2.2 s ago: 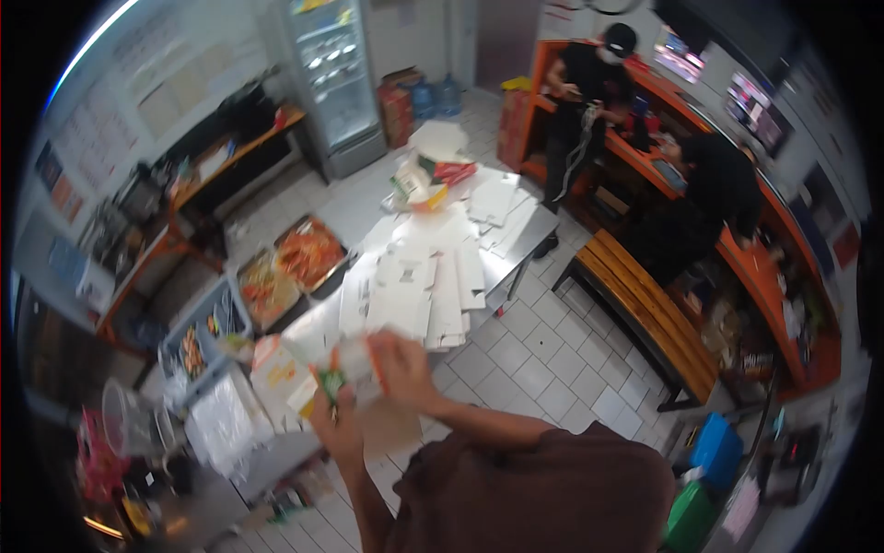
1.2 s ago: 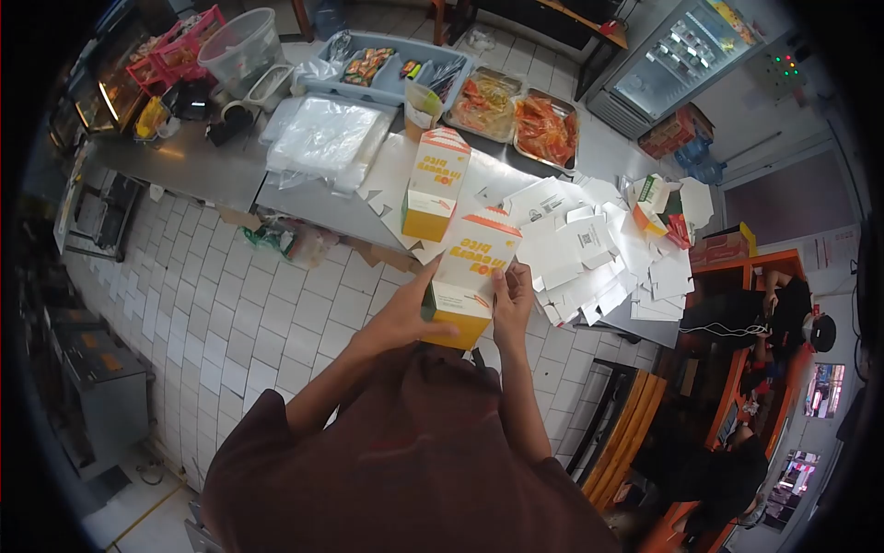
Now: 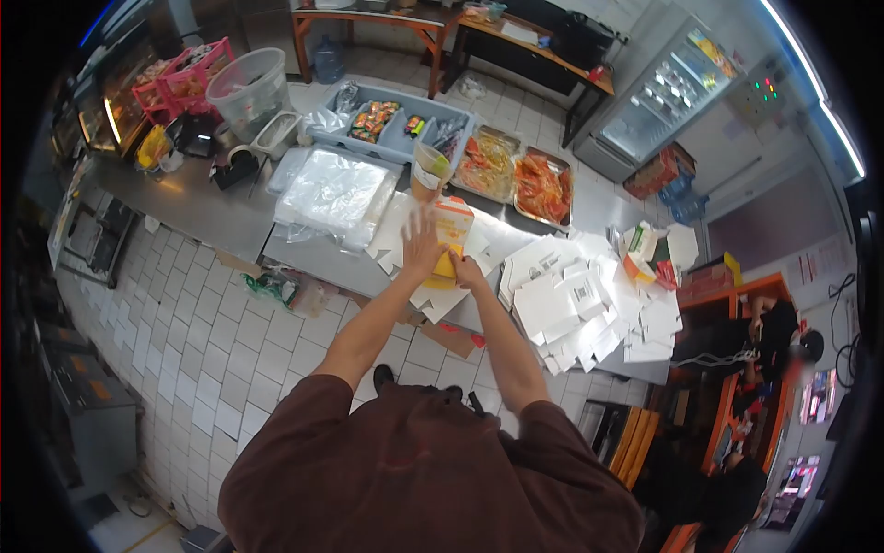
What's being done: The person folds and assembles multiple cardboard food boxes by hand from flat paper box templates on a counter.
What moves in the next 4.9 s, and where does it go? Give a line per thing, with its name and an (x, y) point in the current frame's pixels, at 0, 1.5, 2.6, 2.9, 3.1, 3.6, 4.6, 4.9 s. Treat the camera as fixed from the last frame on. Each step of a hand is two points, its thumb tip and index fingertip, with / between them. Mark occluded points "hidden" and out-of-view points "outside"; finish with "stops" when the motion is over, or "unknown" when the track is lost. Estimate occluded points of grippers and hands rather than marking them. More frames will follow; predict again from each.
printed cardboard food box: (559, 301) (555, 300) (520, 378) (515, 378) (516, 356) (526, 366) (514, 352) (511, 352)
left hand: (449, 240)/(434, 215) (519, 332)/(521, 335) (536, 359)/(536, 355) (525, 366)/(526, 361) (529, 365)/(528, 357) (546, 370)/(539, 364) (531, 334)/(520, 327) (535, 330)/(530, 326)
right hand: (449, 249)/(456, 261) (522, 336)/(542, 319) (551, 355)/(554, 340) (541, 349)/(539, 344) (541, 351)/(539, 345) (556, 361)/(552, 356) (555, 351)/(558, 337) (552, 360)/(553, 352)

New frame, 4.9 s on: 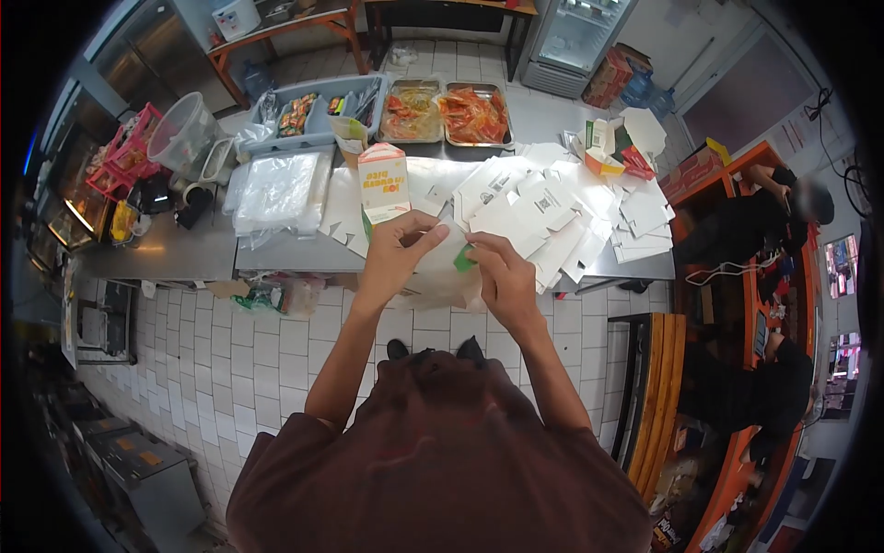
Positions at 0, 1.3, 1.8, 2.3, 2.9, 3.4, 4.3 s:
printed cardboard food box: (445, 270) (440, 249) (468, 278) (531, 242) (499, 282) (500, 287) (445, 250)
left hand: (446, 234)/(444, 233) (413, 240)/(405, 211) (445, 249)/(444, 244) (461, 267)/(464, 263) (452, 248)/(454, 238) (452, 268)/(450, 248) (403, 239)/(394, 235)
right hand: (479, 261)/(474, 252) (476, 249)/(484, 229) (485, 253)/(500, 237) (475, 248)/(470, 248) (468, 288)/(475, 272) (472, 289)/(476, 273) (478, 273)/(513, 233)

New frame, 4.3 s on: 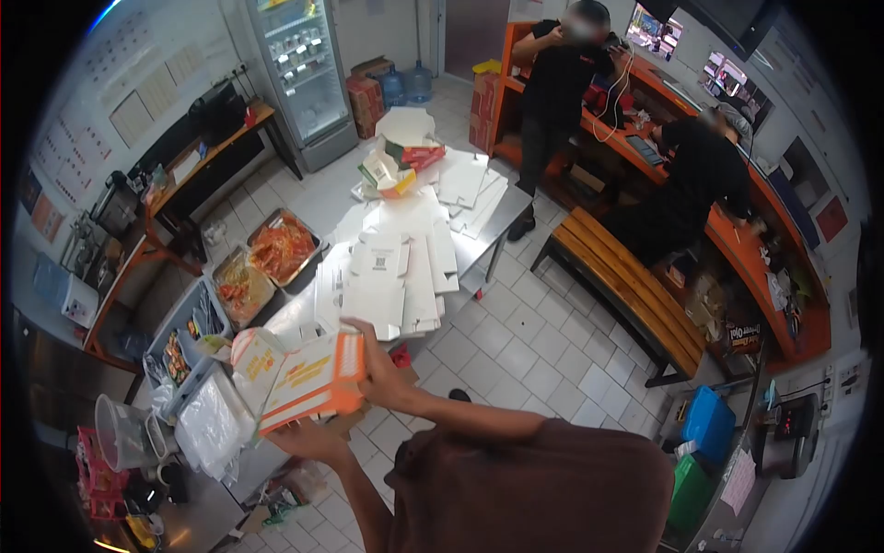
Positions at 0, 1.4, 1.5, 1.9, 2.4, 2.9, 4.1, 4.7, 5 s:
printed cardboard food box: (315, 387) (308, 408) (295, 408) (317, 408) (346, 388) (347, 386) (374, 407) (368, 400) (365, 407)
left hand: (281, 408)/(278, 408) (323, 382)/(308, 375) (324, 380)/(308, 374) (334, 377)/(315, 371) (328, 388)/(315, 383) (306, 398)/(291, 388) (341, 399)/(335, 392) (339, 391)/(324, 387) (338, 386)/(326, 371)
right hand: (354, 377)/(347, 329) (330, 366)/(328, 358) (330, 367)/(326, 359) (333, 381)/(321, 355) (345, 375)/(325, 345) (350, 355)/(346, 337) (340, 378)/(342, 371) (340, 378)/(341, 375) (335, 389)/(344, 380)

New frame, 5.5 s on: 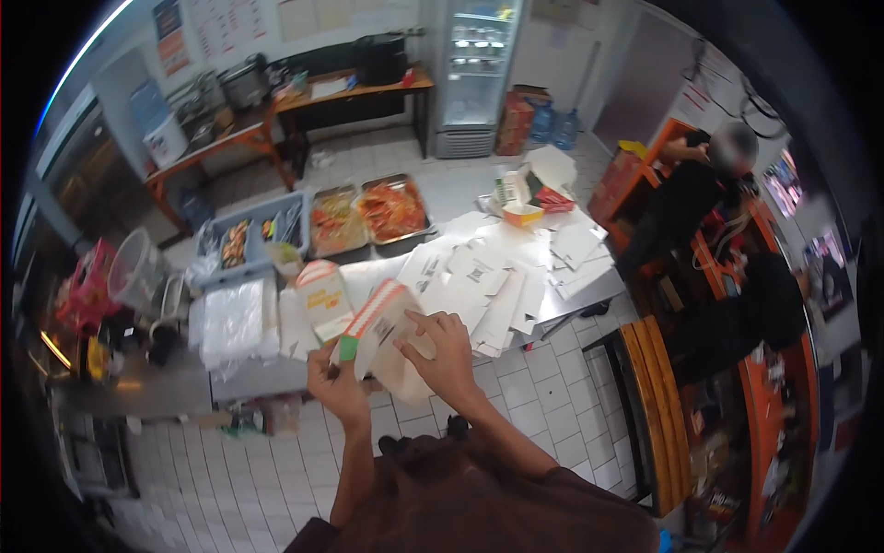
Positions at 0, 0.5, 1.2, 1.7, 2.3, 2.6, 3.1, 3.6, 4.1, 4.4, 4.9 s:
printed cardboard food box: (387, 343) (409, 336) (403, 326) (400, 332) (400, 391) (415, 400) (465, 385) (462, 386) (474, 385) (472, 393) (452, 430)
left hand: (351, 350)/(343, 343) (397, 366)/(388, 343) (392, 341)/(385, 331) (394, 342)/(383, 331) (342, 362)/(359, 348) (381, 356)/(395, 355) (441, 354)/(439, 356) (427, 358)/(436, 351) (448, 356)/(465, 354) (443, 367)/(460, 365) (455, 415)/(471, 401)
right hand: (403, 343)/(411, 314) (410, 333)/(406, 325) (401, 354)/(392, 322) (392, 368)/(385, 322) (437, 344)/(428, 311) (423, 349)/(408, 348) (486, 340)/(467, 355) (477, 355)/(460, 367) (492, 354)/(475, 367) (487, 361)/(468, 373) (470, 404)/(456, 391)

